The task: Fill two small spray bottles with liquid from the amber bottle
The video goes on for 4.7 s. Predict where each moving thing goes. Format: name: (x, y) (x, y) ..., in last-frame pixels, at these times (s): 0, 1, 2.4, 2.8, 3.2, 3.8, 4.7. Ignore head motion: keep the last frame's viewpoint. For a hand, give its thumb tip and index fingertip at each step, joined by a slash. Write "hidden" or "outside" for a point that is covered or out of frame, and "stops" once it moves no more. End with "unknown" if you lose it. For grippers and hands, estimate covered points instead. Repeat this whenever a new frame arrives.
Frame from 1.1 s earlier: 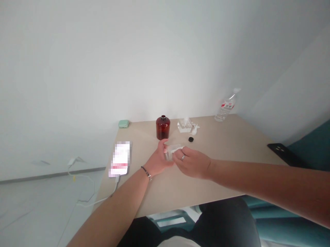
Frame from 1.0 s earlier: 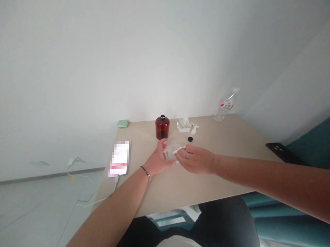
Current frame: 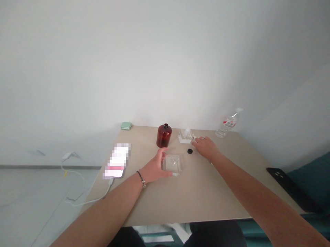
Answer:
small clear square bottle: (172, 164) (170, 163) (171, 165) (172, 165) (172, 170) stops
white spray nozzle: (194, 140) (174, 154) (174, 159) (175, 160) (177, 163) stops
left hand: (172, 175)/(167, 150) (172, 175)/(168, 149) (172, 176)/(167, 150) (172, 176)/(169, 151) (173, 178)/(180, 158) (174, 177)/(179, 159) (173, 162)/(176, 159)
right hand: (197, 143)/(194, 146) (175, 157)/(175, 154) (179, 164)/(175, 156) (177, 164)/(174, 156) (174, 166)/(169, 158) (173, 166)/(171, 161) (172, 166)/(174, 161)

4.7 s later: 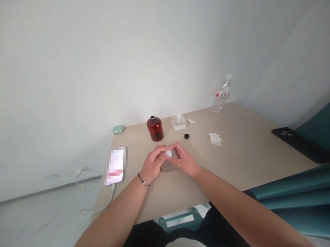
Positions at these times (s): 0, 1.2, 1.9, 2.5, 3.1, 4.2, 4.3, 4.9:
left hand: (167, 153)/(170, 149) (166, 152)/(169, 149) (165, 152)/(169, 149) (165, 152)/(170, 149) (165, 152)/(169, 150) (166, 153)/(168, 151) (166, 153)/(168, 152) (164, 153)/(164, 141)
right hand: (167, 157)/(169, 151) (166, 156)/(167, 152) (166, 156)/(167, 151) (166, 156)/(170, 153) (166, 156)/(169, 154) (166, 157)/(166, 154) (166, 157)/(167, 154) (166, 158)/(161, 149)

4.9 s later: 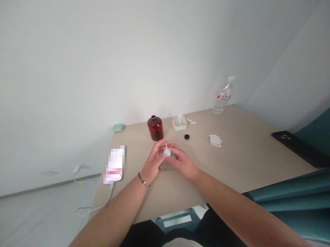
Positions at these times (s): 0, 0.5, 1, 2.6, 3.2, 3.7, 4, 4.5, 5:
small clear square bottle: (167, 163) (169, 163) (169, 163) (167, 152) (166, 119) (167, 122) (167, 123) stops
left hand: (164, 153)/(164, 141) (166, 153)/(171, 149) (166, 152)/(172, 151) (168, 161)/(157, 138) (167, 158)/(159, 139) (168, 159)/(161, 140) stops
right hand: (166, 157)/(161, 149) (167, 156)/(160, 151) (165, 156)/(161, 151) (171, 145)/(168, 146) (166, 107)/(170, 107) (163, 115)/(167, 111) (163, 116)/(167, 112) stops

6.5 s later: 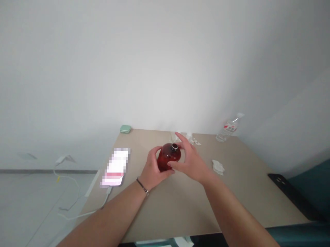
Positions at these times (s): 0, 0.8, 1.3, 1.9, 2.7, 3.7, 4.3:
amber bottle: (169, 157) (169, 165) (181, 178) (183, 193) (179, 182) (175, 176) (183, 190)
white tissue: (218, 167) (215, 165) (206, 171) (205, 189) (209, 173) hidden (212, 169)
black bottle cap: (191, 156) (191, 156) (191, 156) (191, 156) (191, 156) (201, 155) (202, 170)
left hand: (173, 170)/(160, 148) (170, 172)/(170, 154) (181, 201)/(183, 165) (182, 215)/(191, 183) (182, 189)/(187, 175) (180, 186)/(179, 161) (187, 201)/(190, 176)
right hand: (169, 163)/(175, 133) (217, 169)/(214, 163) (209, 173)/(203, 170) (205, 183)/(199, 188) (215, 174)/(209, 171) (200, 153)/(199, 152) (205, 173)/(205, 168)

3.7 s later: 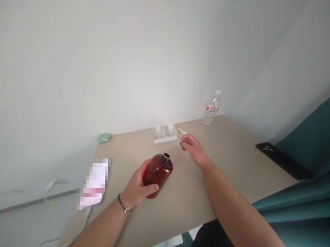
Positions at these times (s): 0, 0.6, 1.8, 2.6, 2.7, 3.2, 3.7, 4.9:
amber bottle: (158, 175) (168, 187) (164, 200) (162, 201) (160, 201) (158, 205) (156, 184) (139, 146)
black bottle cap: (183, 145) (182, 163) (171, 191) (170, 194) (170, 191) hidden hidden (133, 129)
left hand: (159, 187)/(158, 159) (165, 203)/(171, 171) (162, 215)/(172, 186) (161, 217)/(171, 186) (159, 218)/(171, 188) (151, 225)/(169, 188) (146, 199)/(158, 165) (130, 152)/(137, 148)
right hand: (180, 143)/(180, 142) (180, 166)/(182, 161) (183, 184)/(184, 182) (184, 187)/(181, 181) (183, 186)/(180, 180) (162, 180)/(177, 181) (156, 154)/(171, 160) (172, 135)/(172, 131)

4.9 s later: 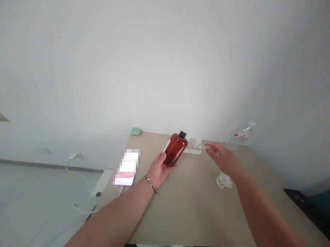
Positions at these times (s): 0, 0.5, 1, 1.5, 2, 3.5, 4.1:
amber bottle: (174, 150) (182, 157) (193, 169) (191, 164) (192, 170) (185, 168) (194, 167)
white tissue: (224, 181) (219, 180) (217, 175) (215, 168) (216, 169) hidden (175, 177)
black bottle cap: (183, 134) (192, 142) (209, 158) (210, 160) (208, 158) (189, 146) (211, 165)
left hand: (167, 152)/(170, 151) (174, 159)/(174, 155) (186, 177)/(185, 162) (181, 168)/(180, 157) (182, 169)/(186, 170) (186, 167)/(189, 166) (185, 175)/(171, 155)
right hand: (207, 150)/(204, 147) (217, 174)/(208, 171) (214, 160)/(200, 150) (201, 162)/(203, 152) (200, 165)/(200, 152) (179, 165)/(177, 149) (162, 183)/(167, 160)

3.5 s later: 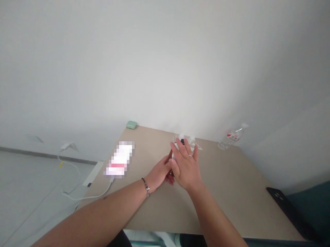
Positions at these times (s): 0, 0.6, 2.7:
amber bottle: (176, 162) (185, 162) hidden
white tissue: hidden (164, 167) (169, 154)
black bottle cap: (183, 141) (202, 160) hidden
left hand: (178, 160)/(180, 160) (176, 169)/(165, 149) unknown
right hand: (171, 158)/(170, 143) (153, 174)/(160, 153) (154, 170)/(160, 150)

